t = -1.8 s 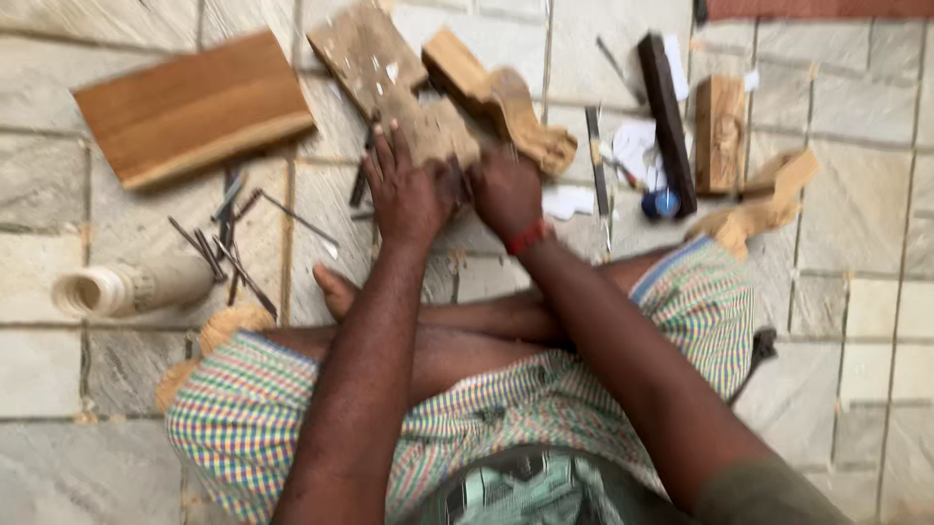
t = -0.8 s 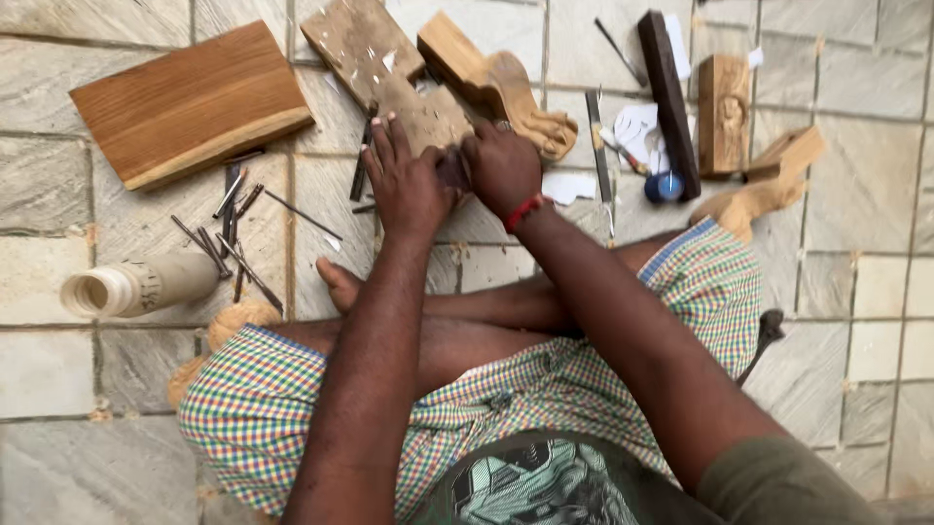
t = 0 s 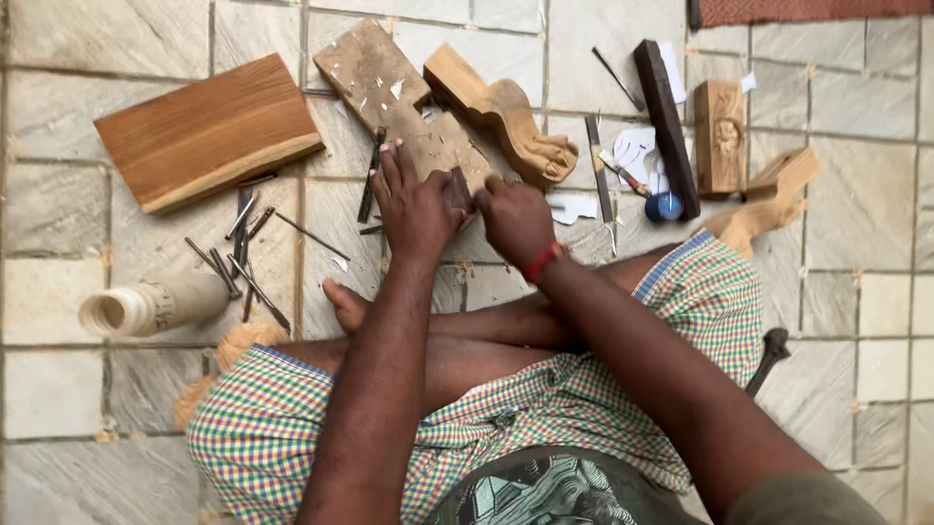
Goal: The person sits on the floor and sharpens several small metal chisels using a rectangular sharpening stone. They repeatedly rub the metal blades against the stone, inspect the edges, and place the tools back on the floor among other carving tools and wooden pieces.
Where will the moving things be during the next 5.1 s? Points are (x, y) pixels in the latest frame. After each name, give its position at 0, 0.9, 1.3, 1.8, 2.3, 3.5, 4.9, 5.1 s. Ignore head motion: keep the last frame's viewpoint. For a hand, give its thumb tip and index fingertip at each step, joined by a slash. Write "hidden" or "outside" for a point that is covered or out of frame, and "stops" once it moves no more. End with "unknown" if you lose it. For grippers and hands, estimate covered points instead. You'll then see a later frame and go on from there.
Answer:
small dark metal chisel: (473, 209) (476, 210) (477, 211) (477, 210) (477, 209) (468, 180) (463, 209) (461, 208)
left hand: (457, 203)/(440, 172) (459, 173)/(443, 174) (459, 204)/(440, 172) (457, 209)/(445, 181) (459, 211)/(442, 176) (461, 213)/(440, 175) (452, 219)/(443, 181) (451, 218)/(443, 180)
right hand: (484, 188)/(482, 191) (481, 194)/(481, 197) (484, 186)/(483, 190) (477, 194)/(481, 194) (485, 192)/(483, 195) (503, 223)/(475, 190) (497, 227)/(461, 208) (501, 239)/(463, 213)

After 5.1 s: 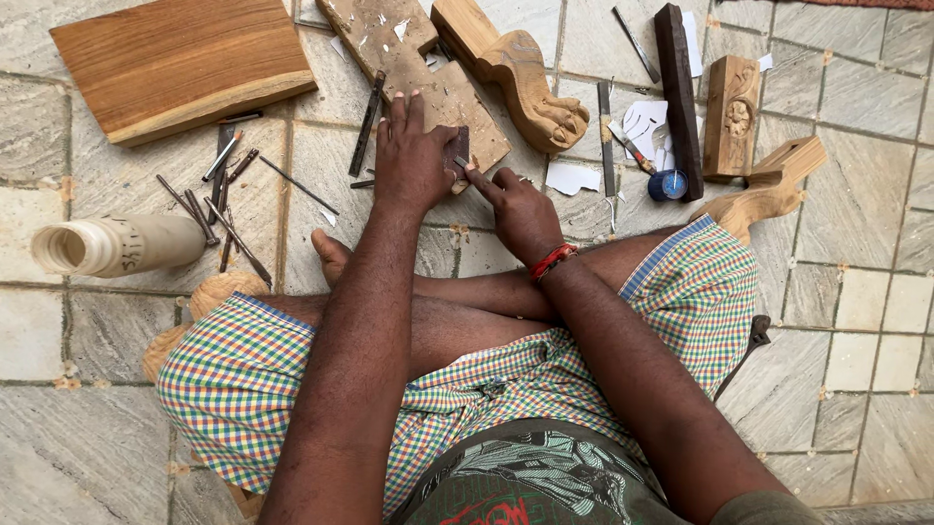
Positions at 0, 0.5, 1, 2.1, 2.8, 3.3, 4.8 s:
small dark metal chisel: (468, 169) (473, 178) (473, 141) (476, 176) (516, 135) (532, 126) (494, 154)
small reddish-brown rectangular sharpening stone: (457, 150) (460, 153) (458, 150) (461, 147) (484, 172) (485, 167) (476, 139)
left hand: (457, 180)/(451, 137) (454, 177)/(453, 139) (453, 183)/(455, 136) (457, 171)/(456, 127) (474, 152)/(463, 123) (497, 188)/(479, 132) (480, 169)/(464, 122)
right hand: (508, 206)/(470, 175) (510, 196)/(474, 162) (510, 193)/(474, 162) (511, 192)/(476, 156) (523, 171)/(520, 130) (529, 159)/(531, 120) (526, 184)/(495, 148)

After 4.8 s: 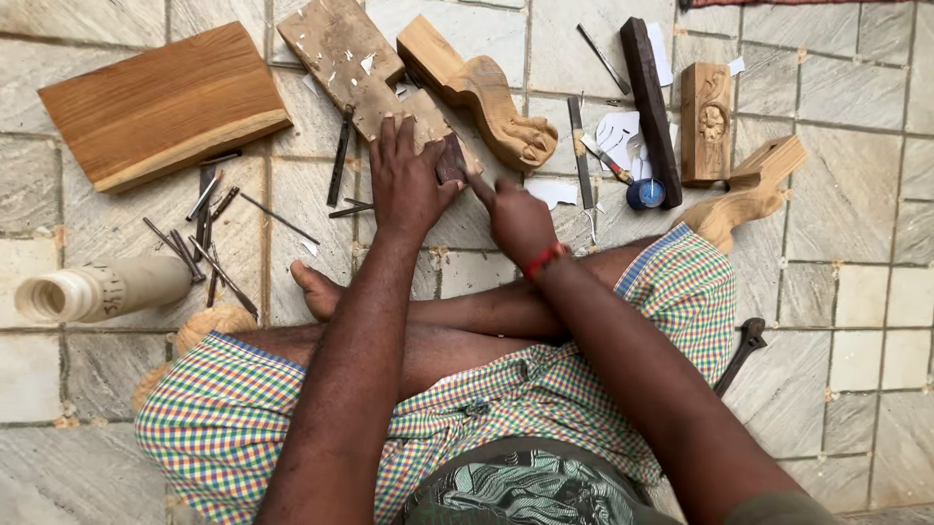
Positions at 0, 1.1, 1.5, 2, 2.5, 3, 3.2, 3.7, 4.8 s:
small dark metal chisel: (468, 174) (459, 137) (458, 138) (471, 184) (464, 145) (473, 191) (466, 139) (459, 156) (465, 165)
right hand: (502, 201)/(468, 168) (494, 196)/(464, 161) (500, 206)/(478, 181) (500, 200)/(468, 162) (497, 196)/(467, 164) (502, 205)/(470, 168) (496, 199)/(479, 175) (501, 191)/(467, 159) (484, 179)/(484, 181)

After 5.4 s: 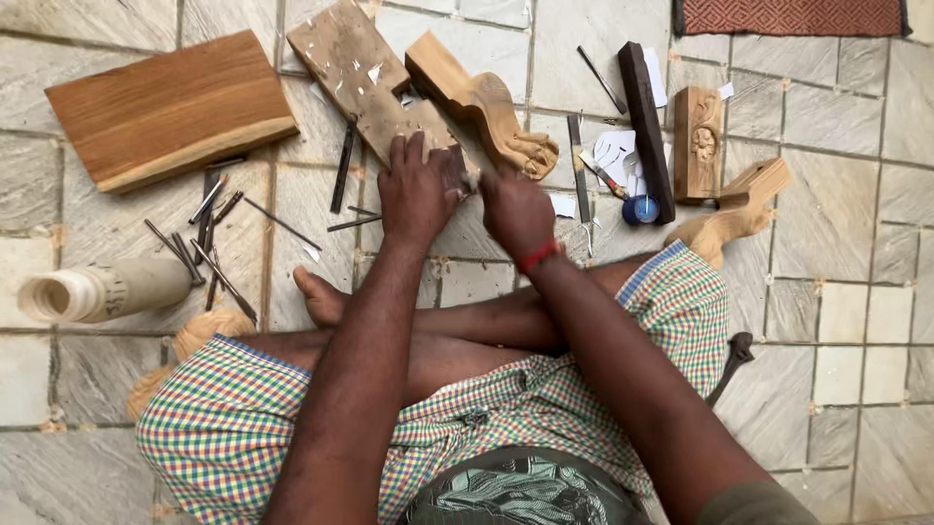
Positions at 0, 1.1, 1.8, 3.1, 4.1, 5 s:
small dark metal chisel: (479, 181) (518, 211) (510, 284) (508, 279) (512, 273) (510, 269)
small reddish-brown rectangular sharpening stone: (454, 171) (477, 186) stops
left hand: (452, 198)/(443, 157) (458, 191)/(459, 171) (481, 274)/(476, 225) (479, 262)/(473, 225) (505, 275)/(476, 228) (500, 273)/(471, 223)
right hand: (489, 184)/(489, 184) (522, 238)/(524, 221) (512, 296)/(511, 277) (511, 293)/(510, 276) (514, 288)/(507, 269) (513, 286)/(506, 267)

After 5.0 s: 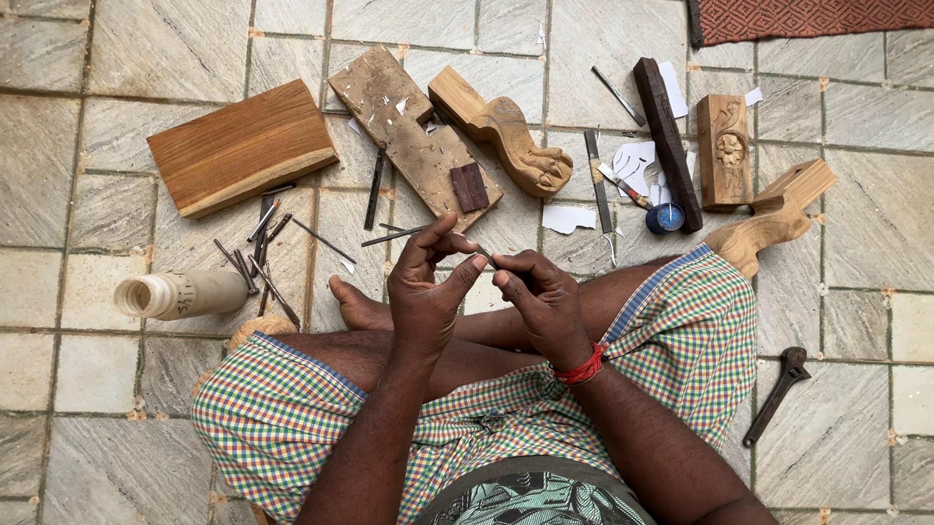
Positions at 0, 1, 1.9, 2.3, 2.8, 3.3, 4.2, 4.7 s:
small dark metal chisel: (495, 262) (491, 262) (466, 199) (468, 183) (472, 203) (473, 174) (479, 191) (480, 206)
small reddish-brown rectangular sharpening stone: (468, 188) (468, 188) (448, 191) (447, 180) (453, 189) (455, 184) (460, 190) (460, 195)
left hand: (483, 264)/(455, 219) (481, 258)/(462, 220) (459, 210)/(437, 172) (461, 208)/(441, 166) (461, 206)/(442, 169) (462, 211)/(448, 171) (460, 213)/(451, 177) (467, 211)/(452, 169)
right hand: (501, 280)/(494, 262) (498, 276)/(493, 257) (474, 204)/(471, 200) (479, 195)/(477, 195) (481, 190)/(479, 192) (490, 199)/(488, 199) (490, 194)/(491, 196) (485, 193)/(492, 198)

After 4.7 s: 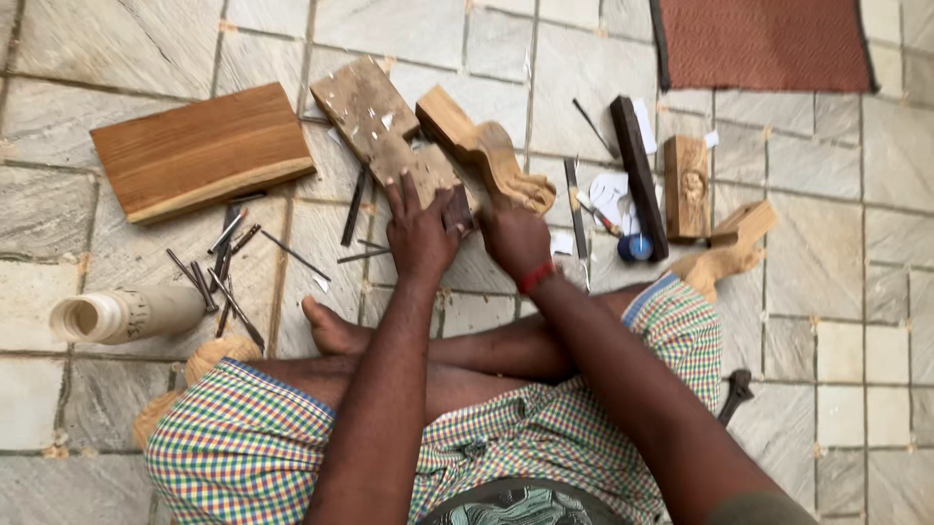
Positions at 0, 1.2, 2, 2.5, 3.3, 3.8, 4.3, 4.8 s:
small dark metal chisel: (474, 220) (471, 187) (475, 217) (472, 197) (476, 200) (474, 211) (514, 257) (517, 298)
left hand: (461, 225)/(448, 183) (460, 229)/(450, 187) (457, 222)/(448, 183) (459, 226)/(449, 187) (459, 218)/(450, 183) (457, 226)/(445, 187) (475, 232)/(477, 217) (509, 289)/(510, 275)
right hand: (480, 207)/(486, 213) (481, 203)/(486, 206) (483, 204)/(487, 208) (486, 205)/(486, 207) (486, 207)/(485, 209) (479, 202)/(484, 206) (527, 237)/(517, 239) (524, 279)/(510, 284)

